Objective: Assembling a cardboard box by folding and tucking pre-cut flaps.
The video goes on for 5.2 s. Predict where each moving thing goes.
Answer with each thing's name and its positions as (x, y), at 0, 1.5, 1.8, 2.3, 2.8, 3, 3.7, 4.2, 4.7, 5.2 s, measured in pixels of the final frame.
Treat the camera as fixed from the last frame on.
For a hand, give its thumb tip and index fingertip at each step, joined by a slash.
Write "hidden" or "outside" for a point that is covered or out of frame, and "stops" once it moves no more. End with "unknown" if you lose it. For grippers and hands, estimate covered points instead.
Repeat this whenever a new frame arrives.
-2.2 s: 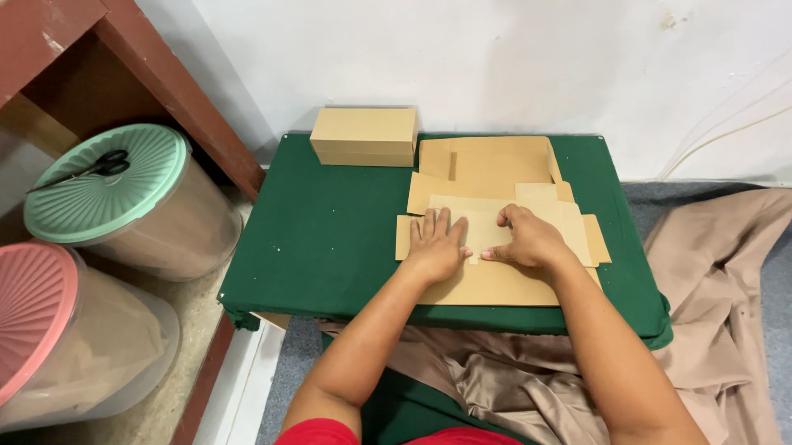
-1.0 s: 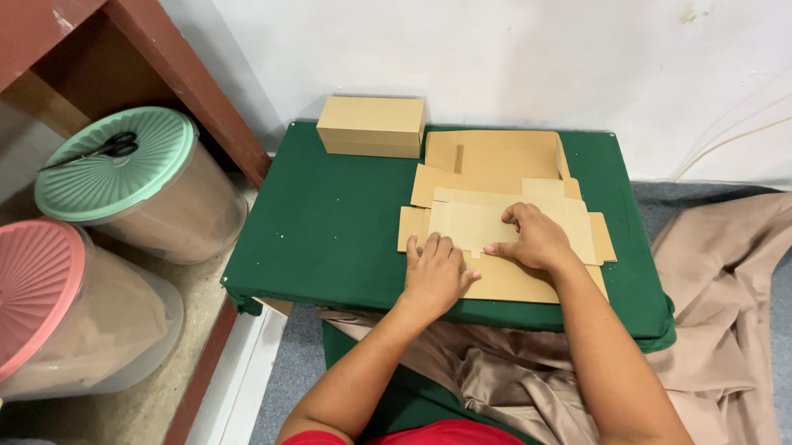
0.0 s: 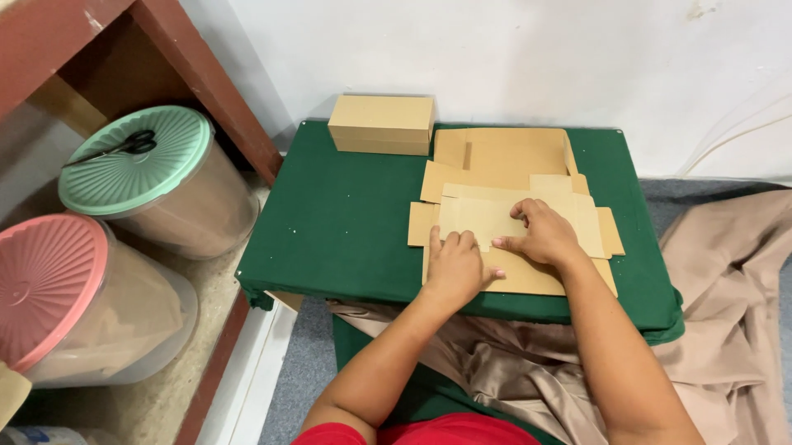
pre-cut brown cardboard box blank: (516, 219) (518, 214) (519, 216) (519, 215) (520, 216) (522, 219) (534, 211) (547, 190) (536, 204) (539, 210)
left hand: (504, 275)/(472, 250) (492, 263)/(480, 244) (492, 264)/(482, 244) (491, 263)/(482, 244) (488, 263)/(478, 242) (481, 257)/(457, 221) (461, 244)/(431, 204) (472, 208)/(457, 206) (467, 196)/(455, 193) (473, 215)/(461, 199)
right hand: (497, 246)/(514, 219) (498, 250)/(512, 219) (506, 250)/(513, 220) (538, 253)/(536, 229) (589, 227)/(589, 220) (602, 224)/(608, 217) (609, 216)/(640, 197) (633, 211)/(654, 201) (586, 231)/(621, 197) (605, 226)/(626, 198)

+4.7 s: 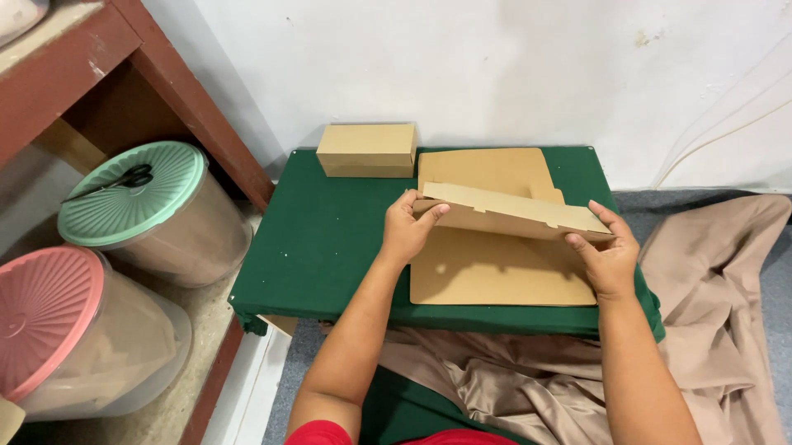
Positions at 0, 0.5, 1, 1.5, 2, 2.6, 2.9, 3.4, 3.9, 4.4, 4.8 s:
pre-cut brown cardboard box blank: (514, 215) (516, 220) (503, 232) (504, 221) (506, 222) (504, 224) (507, 223) (508, 224) (501, 228) (501, 226) (503, 222)
left hand: (448, 210)/(436, 207) (453, 227)/(441, 212) (431, 257)/(434, 247) (436, 245)/(439, 228) (453, 235)/(447, 223) (458, 241)/(444, 221) (463, 233)/(445, 215) (462, 233)/(443, 215) (456, 224)/(435, 216) (451, 226)/(440, 224) (451, 216)/(440, 222)
right hand: (562, 239)/(593, 205) (579, 233)/(597, 205) (567, 245)/(578, 217) (568, 237)/(577, 209) (567, 227)/(590, 201) (568, 229)/(582, 201) (560, 243)/(566, 215) (553, 249)/(563, 217) (554, 223)/(577, 210) (556, 220)/(578, 215) (554, 217)/(576, 202)

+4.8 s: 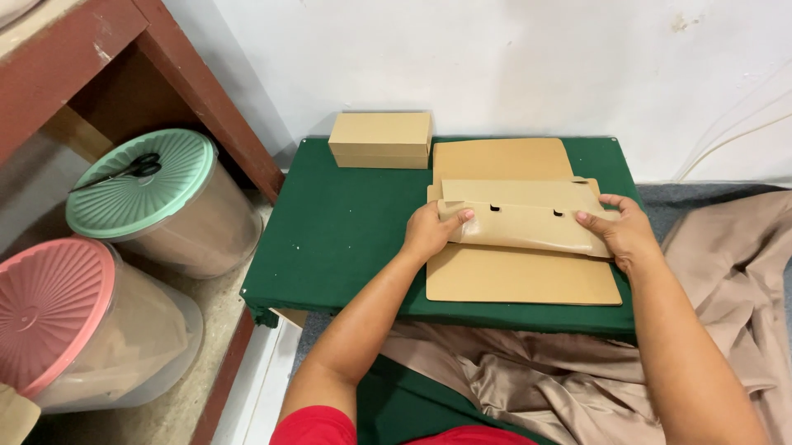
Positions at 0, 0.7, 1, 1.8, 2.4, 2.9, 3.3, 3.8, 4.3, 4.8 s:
pre-cut brown cardboard box blank: (522, 218) (518, 209) (516, 208) (514, 198) stops
left hand: (470, 210)/(456, 217) (465, 221)/(463, 212) (464, 220)/(443, 205) (520, 264)/(515, 218) (527, 264)/(525, 227) unknown
right hand: (577, 212)/(599, 197) (576, 201)/(595, 182) (570, 201)/(585, 191) (571, 205)/(587, 192) (571, 205)/(587, 195) (546, 234)/(542, 230) (542, 243)/(541, 237) (543, 244)/(534, 232) (540, 250)/(522, 239) (559, 248)/(546, 240)

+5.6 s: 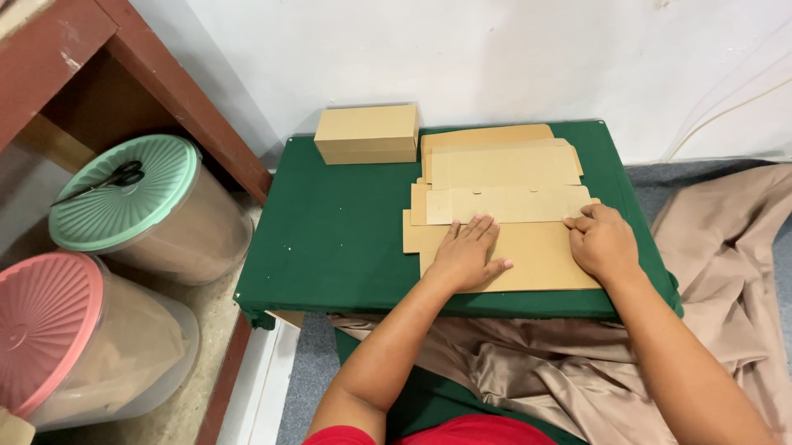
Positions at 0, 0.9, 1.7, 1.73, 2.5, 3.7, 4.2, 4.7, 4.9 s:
right hand: (578, 230)/(569, 224) (559, 234)/(552, 229) (479, 233)/(471, 235) (475, 234)/(466, 234) (513, 227)/(515, 214) (517, 226)/(518, 212) (516, 226)/(519, 212) stops

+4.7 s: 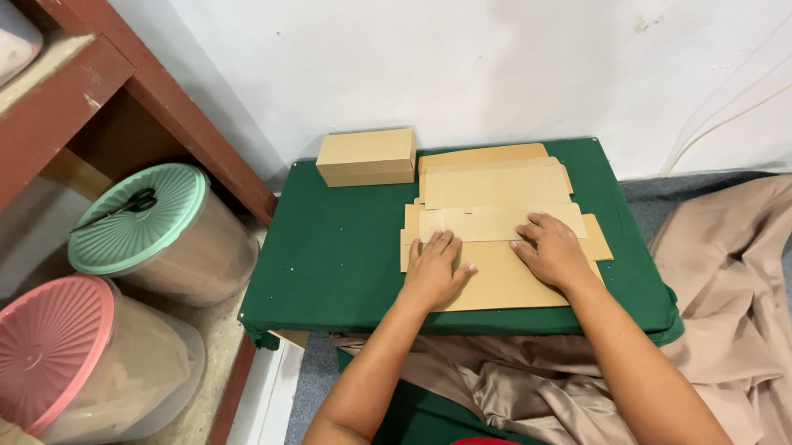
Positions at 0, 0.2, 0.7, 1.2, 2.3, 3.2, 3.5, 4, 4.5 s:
left hand: (475, 264)/(460, 242) (482, 273)/(463, 244) (507, 290)/(479, 264) (505, 291)/(478, 268) (502, 289)/(479, 270) stops
right hand: (515, 245)/(518, 232) (509, 246)/(521, 228) (506, 245)/(530, 217) (526, 243)/(532, 220) (572, 231)/(573, 214) (506, 270)/(507, 245) (494, 243)/(489, 225) (496, 269)/(491, 246) (550, 237)/(571, 217)

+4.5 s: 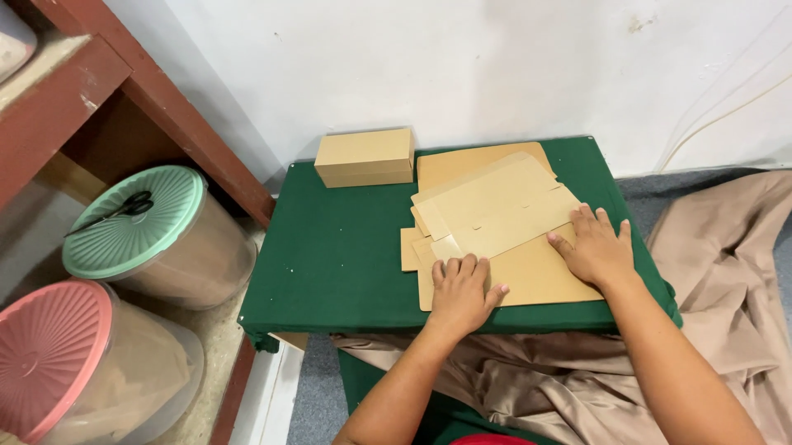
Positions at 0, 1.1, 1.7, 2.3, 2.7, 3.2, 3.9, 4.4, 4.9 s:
pre-cut brown cardboard box blank: (499, 211) (502, 213) (513, 217) (522, 209) (523, 212) (528, 218) (525, 216) stops
left hand: (502, 287)/(484, 263) (461, 262)/(432, 235) (444, 253)/(440, 239) (432, 233)/(426, 227) (425, 227)/(420, 220) (437, 235)/(433, 210) (447, 232)/(431, 210) (442, 230)/(414, 211) (524, 259)/(527, 222)
right hand: (553, 235)/(572, 214) (575, 240)/(597, 209) (598, 231)/(611, 205) (584, 245)/(599, 212) (598, 260)/(602, 217) (590, 230)/(593, 224) (590, 224)/(590, 234) stops

